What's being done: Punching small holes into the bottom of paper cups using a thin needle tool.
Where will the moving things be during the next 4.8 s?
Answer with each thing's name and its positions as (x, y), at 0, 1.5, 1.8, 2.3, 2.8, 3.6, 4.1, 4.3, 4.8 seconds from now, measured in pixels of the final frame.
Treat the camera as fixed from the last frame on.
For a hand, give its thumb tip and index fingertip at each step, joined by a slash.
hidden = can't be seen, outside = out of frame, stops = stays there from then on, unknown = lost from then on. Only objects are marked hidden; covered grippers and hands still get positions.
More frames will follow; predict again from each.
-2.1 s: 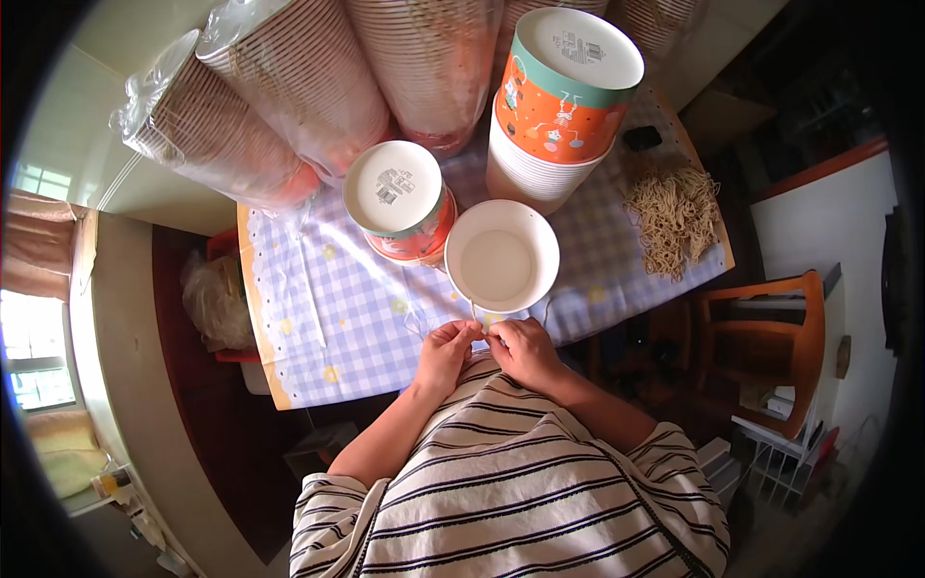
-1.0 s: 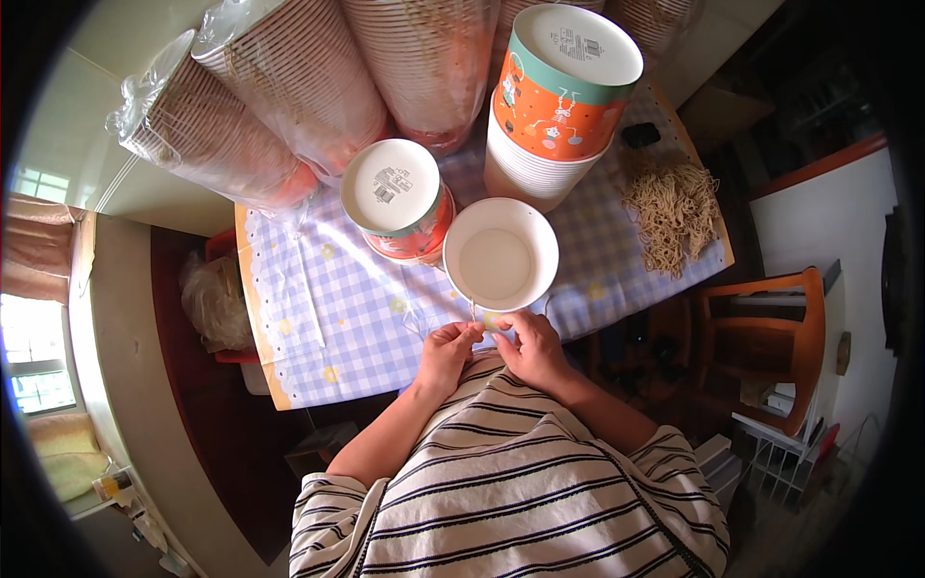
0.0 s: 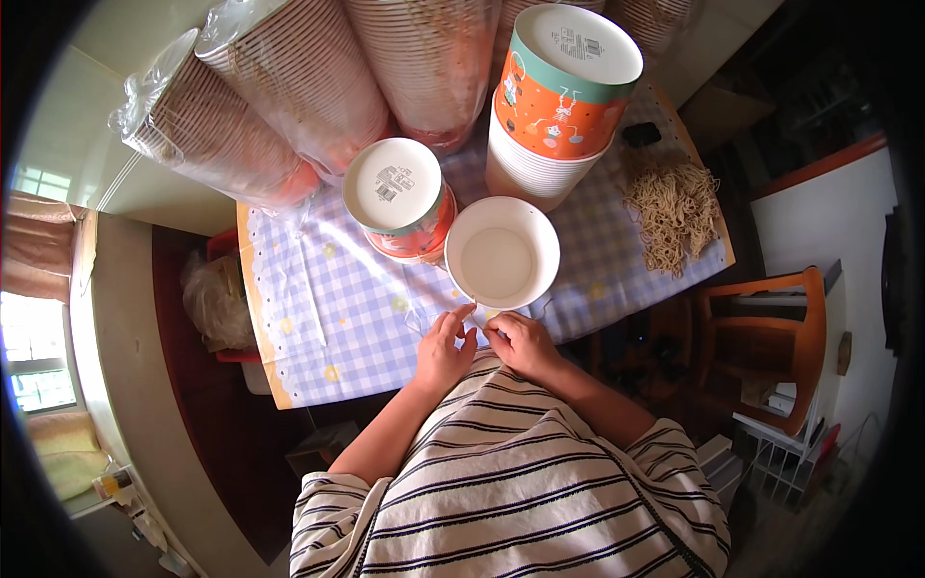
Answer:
right hand: (490, 332)/(491, 328) (480, 325)/(482, 322) (485, 325)/(488, 320) (489, 313)/(489, 306) (482, 315)/(478, 309) stops

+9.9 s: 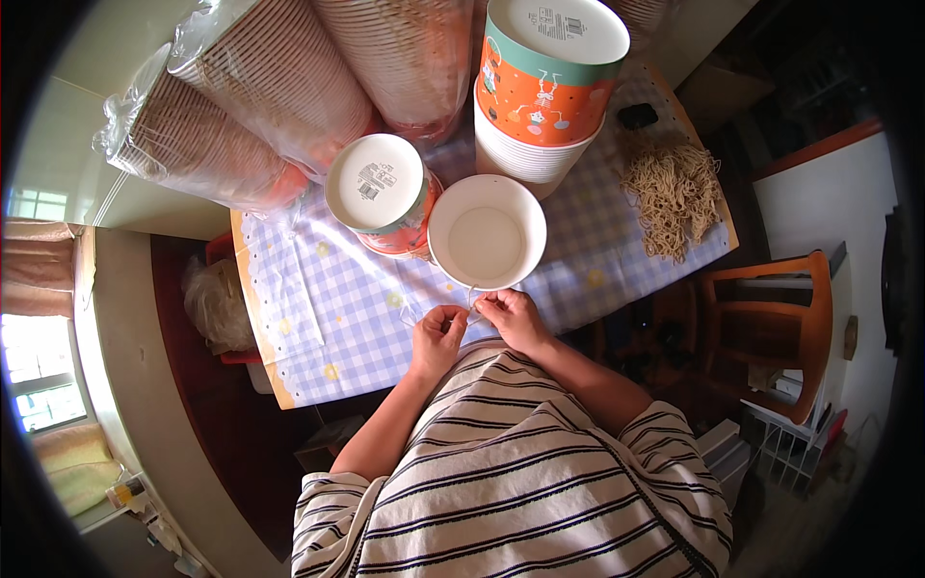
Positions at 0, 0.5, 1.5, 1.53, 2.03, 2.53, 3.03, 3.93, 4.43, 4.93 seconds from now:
orange paper cup with white interior: (487, 233) (487, 233) (487, 233) (487, 233) (487, 233) (485, 237) (501, 271) (496, 280) stops
piece of tan twine: (471, 309) (470, 306) (476, 309) (476, 309) (482, 294) (509, 287) (494, 301) (482, 298) stops
left hand: (462, 314)/(464, 314) (463, 319)/(464, 316) (477, 338)/(472, 338) (477, 338)/(472, 338) (464, 316)/(462, 302) (485, 296)/(494, 284) (473, 301)/(485, 275) (465, 292)/(465, 283) stops
right hand: (478, 303)/(477, 304) (479, 305)/(476, 304) (477, 290)/(472, 294) (476, 289)/(471, 293) (481, 288)/(478, 291) (513, 293)/(511, 287) (508, 306)/(513, 305) (493, 301)/(495, 297) stops

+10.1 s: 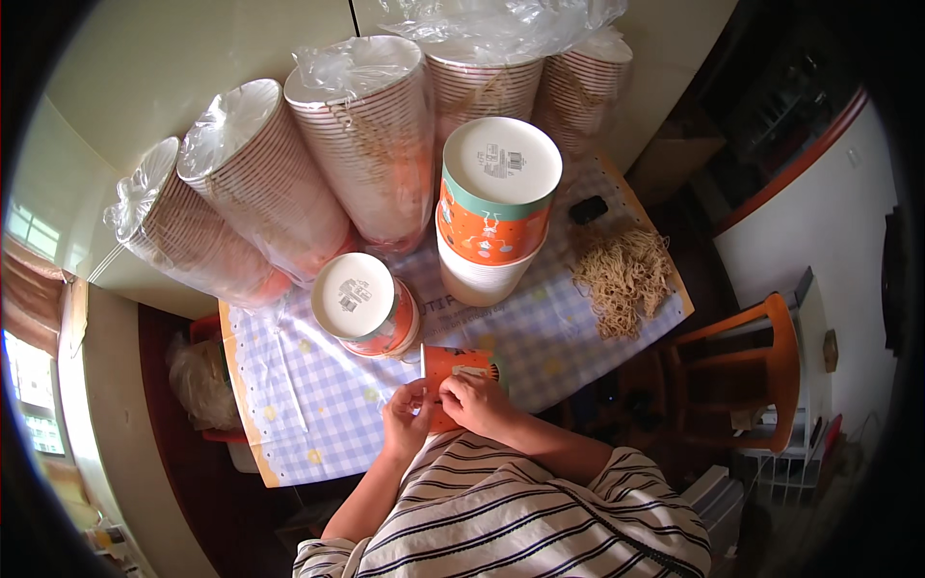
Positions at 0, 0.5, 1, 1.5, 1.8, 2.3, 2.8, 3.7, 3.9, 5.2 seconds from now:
orange paper cup with white interior: (460, 380) (457, 381) (458, 379) (458, 378) (457, 378) (458, 379) (459, 378) (460, 379) (465, 376) (454, 350)
piece of tan twine: (438, 397) (441, 396) (440, 396) (440, 395) (440, 394) (440, 395) (442, 396) (447, 383) (460, 375) (530, 360)
left hand: (431, 396)/(429, 384) (431, 398)/(427, 383) (433, 401)/(430, 380) (434, 400)/(431, 380) (433, 400)/(430, 380) (433, 394)/(430, 379) (434, 396)/(429, 380) (428, 407)/(404, 368) (435, 434)/(437, 397) (481, 397)/(485, 386)
right hand: (445, 394)/(448, 390) (447, 395)/(452, 391) (446, 399)/(449, 387) (444, 396)/(450, 388) (445, 394)/(448, 386) (447, 394)/(450, 391) (448, 394)/(450, 391) (456, 383)/(459, 380) (468, 375)/(471, 372) (565, 385)/(551, 386)

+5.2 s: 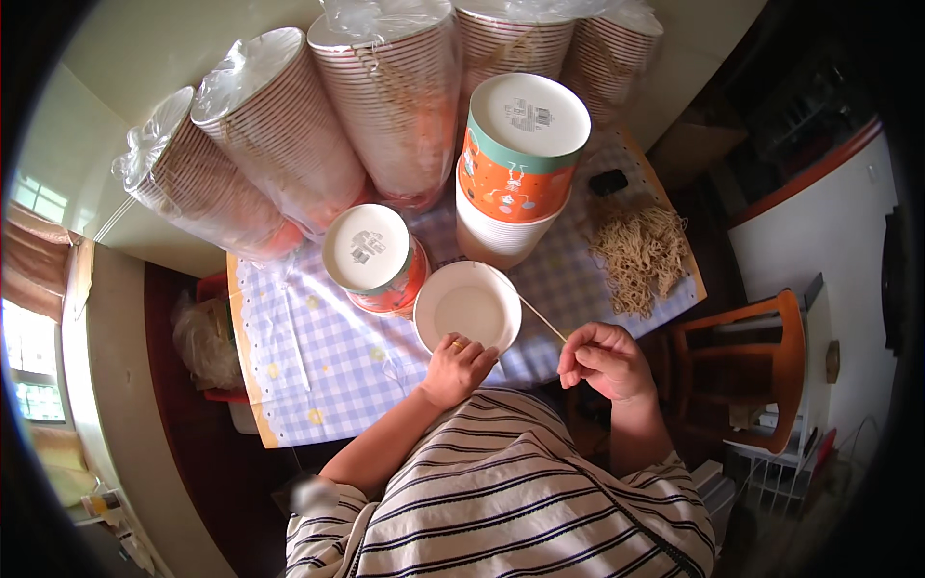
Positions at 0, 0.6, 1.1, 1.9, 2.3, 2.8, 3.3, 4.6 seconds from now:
piece of tan twine: (546, 322) (544, 329) (540, 317) (498, 369) (495, 371) (495, 374) (493, 376) (523, 351)
left hand: (490, 362)/(495, 350) (520, 386)/(534, 373) (489, 374)/(492, 384) (490, 373)/(495, 386) (477, 361)/(493, 376) (485, 373)/(491, 377) (485, 383)/(483, 381) (450, 368)/(462, 351)
right hand: (581, 351)/(566, 351) (560, 321)/(550, 304) (563, 318)/(554, 310) (496, 388)/(490, 364) (502, 377)/(500, 367) (499, 378)/(497, 366) (501, 379)/(500, 372) (525, 357)/(526, 352)

